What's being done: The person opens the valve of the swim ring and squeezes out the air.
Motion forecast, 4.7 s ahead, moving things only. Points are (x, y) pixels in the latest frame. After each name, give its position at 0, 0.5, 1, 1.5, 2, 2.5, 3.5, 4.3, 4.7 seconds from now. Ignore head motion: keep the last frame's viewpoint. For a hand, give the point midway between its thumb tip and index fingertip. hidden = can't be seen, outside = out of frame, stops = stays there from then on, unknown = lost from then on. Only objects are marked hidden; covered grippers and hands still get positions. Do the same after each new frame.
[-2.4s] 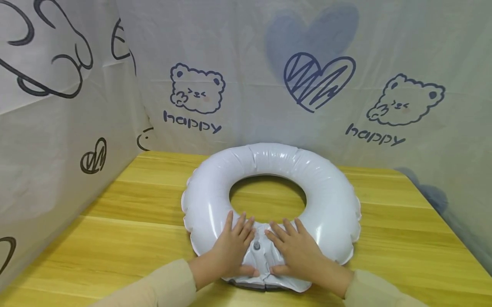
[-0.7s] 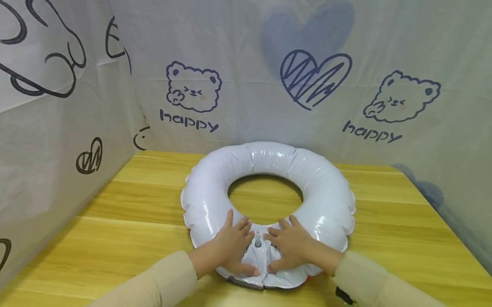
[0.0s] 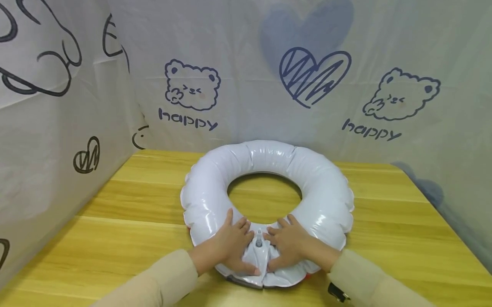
left hand: (255, 246) (254, 248) (254, 248) (254, 246) (254, 242) (254, 229) (249, 237) unknown
right hand: (262, 247) (261, 247) (261, 247) (261, 248) (262, 244) (267, 232) (249, 229) (247, 234) (246, 237)

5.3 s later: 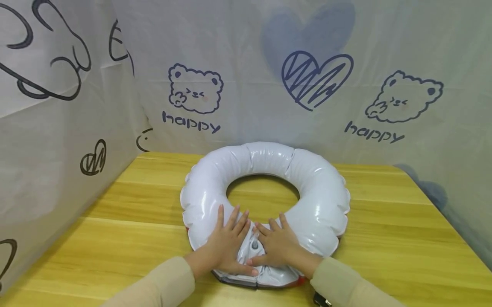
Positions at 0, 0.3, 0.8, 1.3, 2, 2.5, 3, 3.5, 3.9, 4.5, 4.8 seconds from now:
white inflatable swim ring: (265, 212) (265, 212) (266, 213) (266, 214) (266, 215) (271, 217) (278, 218) (283, 216) (282, 216) stops
right hand: (249, 241) (249, 241) (248, 242) (248, 240) (256, 231) (293, 208) (305, 220) (302, 232) (299, 234) (288, 241) (281, 245)

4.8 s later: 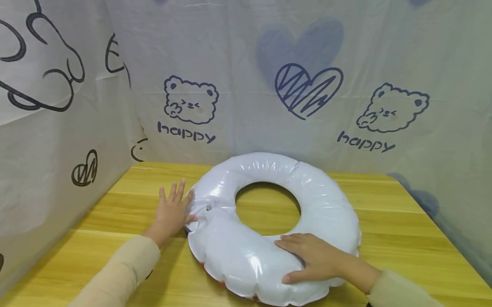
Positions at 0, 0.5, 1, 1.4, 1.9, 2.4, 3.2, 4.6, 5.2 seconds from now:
white inflatable swim ring: (273, 224) (270, 227) (264, 225) (265, 226) (265, 227) (264, 227) (264, 226) (263, 225) hidden
left hand: (196, 202) (208, 209) (240, 232) (257, 251) unknown
right hand: (276, 254) (266, 257) (258, 252) (273, 246) stops

